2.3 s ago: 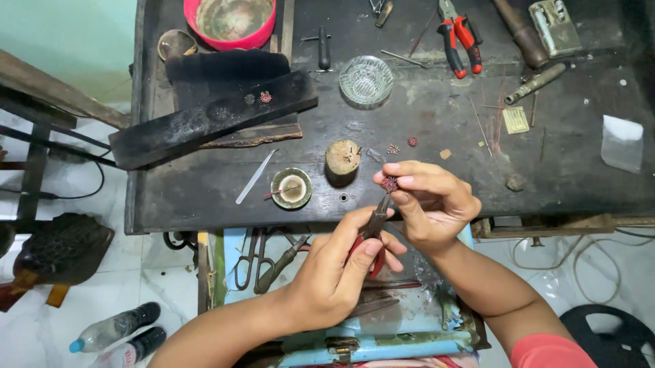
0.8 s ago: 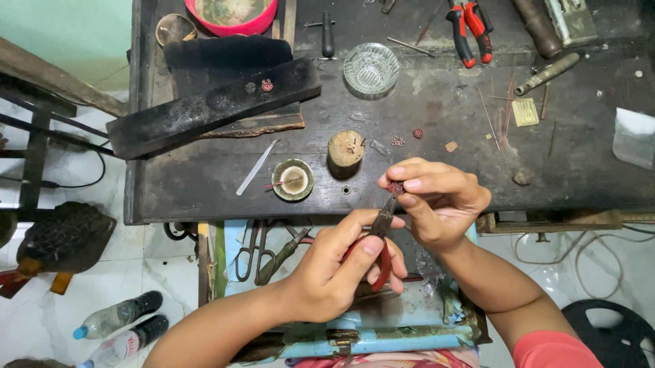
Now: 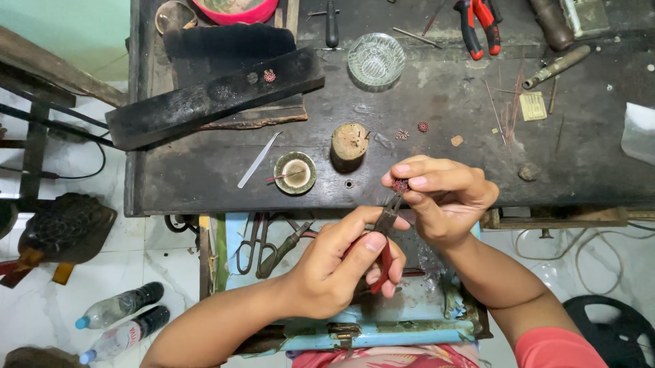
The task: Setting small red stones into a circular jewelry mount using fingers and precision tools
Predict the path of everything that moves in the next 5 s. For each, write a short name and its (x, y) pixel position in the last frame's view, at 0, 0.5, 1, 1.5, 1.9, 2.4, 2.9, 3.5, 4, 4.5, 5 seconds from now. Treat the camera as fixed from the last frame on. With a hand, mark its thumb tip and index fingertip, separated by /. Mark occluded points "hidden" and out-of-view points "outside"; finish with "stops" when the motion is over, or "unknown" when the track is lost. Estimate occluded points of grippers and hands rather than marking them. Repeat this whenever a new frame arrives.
small red-handled pliers: (383, 231) (388, 243) (386, 234) (384, 234) (384, 236) (382, 236) (382, 236) (371, 253) (369, 280) stops
round red-stone jewelry mount: (400, 186) (403, 184) (402, 187) (399, 187) (399, 188) (399, 189) (398, 188) (403, 194) (369, 225) stops
left hand: (380, 238)/(405, 230) (384, 255)/(410, 239) (384, 247)/(407, 223) (383, 245)/(405, 225) (379, 245)/(405, 232) (377, 244)/(402, 235) (378, 242)/(403, 233) (379, 298)/(379, 284) (354, 236)/(358, 231) (354, 243)/(361, 231) (354, 249)/(359, 233)
right hand: (410, 192)/(414, 188) (416, 190)/(420, 184) (412, 198)/(419, 188) (410, 195)/(415, 188) (409, 197)/(413, 188) (407, 197)/(415, 191) (407, 195)/(413, 190) (413, 199)/(423, 191) (369, 228)/(382, 228) (370, 233)/(383, 229) (369, 235)/(381, 231)

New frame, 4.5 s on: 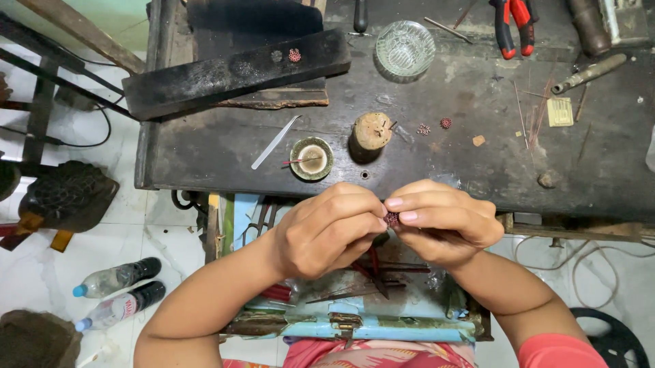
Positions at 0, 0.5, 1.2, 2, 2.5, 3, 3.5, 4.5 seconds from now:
round red-stone jewelry mount: (391, 219) (391, 220) (390, 218) (416, 214) (426, 214) (426, 214) (424, 215) (427, 204)
left hand: (379, 234)/(385, 222) (379, 239)/(383, 224) (375, 229)/(380, 220) (411, 232)/(411, 222) (422, 234)/(426, 228) (416, 235)/(430, 223) (413, 231)/(429, 222) (422, 209)/(427, 209)
right hand: (389, 225)/(404, 222) (388, 227)/(402, 224) (388, 227)/(399, 225) (410, 216)/(428, 213) (413, 212)/(432, 213) (414, 212)/(430, 213) (413, 209)/(429, 214) (429, 213)/(439, 206)

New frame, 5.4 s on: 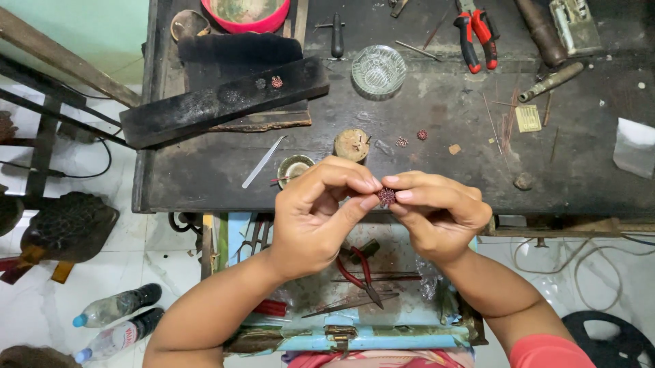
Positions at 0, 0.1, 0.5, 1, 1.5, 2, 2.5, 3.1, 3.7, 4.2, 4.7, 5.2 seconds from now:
round red-stone jewelry mount: (386, 196) (386, 195) (388, 199) (344, 173) (303, 143) (301, 140) (302, 141) (325, 164) (313, 179) (290, 176) (288, 172) (306, 177)
left hand: (373, 194)/(368, 188) (378, 197)/(374, 188) (377, 196)/(380, 190) (340, 179)/(339, 174) (303, 149)/(300, 132) (300, 143)/(298, 129) (301, 146)/(299, 129) (326, 168)/(324, 149) (311, 187)/(312, 173) (288, 183)/(289, 171) (286, 181)/(287, 169) (308, 182)/(307, 162)
right hand: (391, 204)/(401, 201) (393, 201)/(398, 197) (391, 201)/(396, 195) (473, 136)/(480, 130) (422, 130)/(423, 125) (411, 146)/(412, 139) (412, 137)/(414, 132) (373, 190)/(372, 186) (380, 189)/(388, 170) (373, 196)/(383, 173) (367, 199)/(379, 177) (362, 196)/(359, 193)

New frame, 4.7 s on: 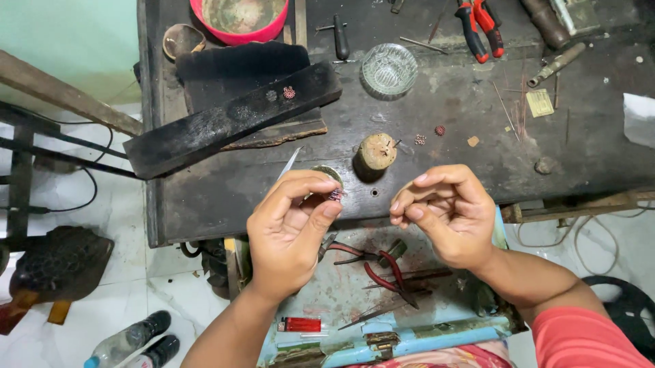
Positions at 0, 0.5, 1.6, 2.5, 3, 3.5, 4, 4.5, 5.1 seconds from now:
round red-stone jewelry mount: (335, 194) (351, 196) (396, 203) (399, 206) (399, 204) (400, 205) (396, 205) (398, 207) (397, 201)
left hand: (334, 203)/(333, 191) (353, 201)/(350, 180) (393, 214)/(388, 192) (396, 215)/(395, 196) stops
right hand: (412, 210)/(422, 186) (408, 207)/(405, 204) (412, 210)/(423, 197) (409, 214)/(424, 202) (405, 209)/(421, 199) (405, 207)/(425, 198) (402, 214)/(428, 203) (401, 215)/(429, 211) (403, 208)/(427, 205)

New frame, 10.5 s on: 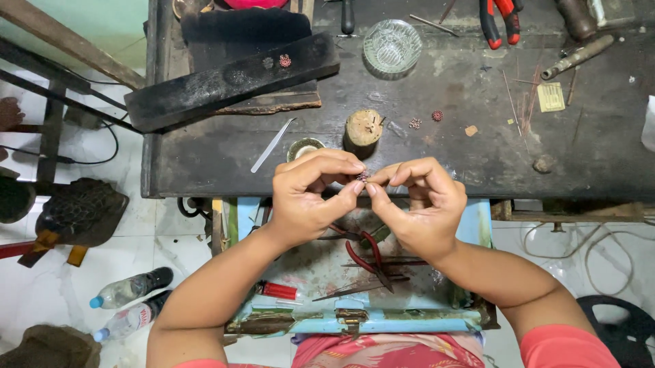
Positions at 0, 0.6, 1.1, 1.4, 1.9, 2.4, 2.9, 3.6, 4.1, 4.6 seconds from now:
round red-stone jewelry mount: (363, 176) (360, 173) (343, 157) (342, 153) (336, 144) (344, 152) (358, 194) (368, 203) stops
left hand: (362, 181)/(359, 170) (359, 177)/(356, 166) (342, 166)/(340, 155) (340, 161)/(338, 149) (335, 150)/(330, 140) (344, 159)/(342, 144) (360, 199)/(356, 184) (366, 206)/(365, 196) stops
right hand: (368, 183)/(393, 188) (369, 181)/(390, 181) (428, 187)/(444, 190) (400, 247)/(402, 243) (397, 213)/(402, 204) (382, 194)/(380, 191) (386, 196)/(389, 197) (374, 213)/(388, 215) (373, 216)/(390, 218) (373, 216)/(391, 220)

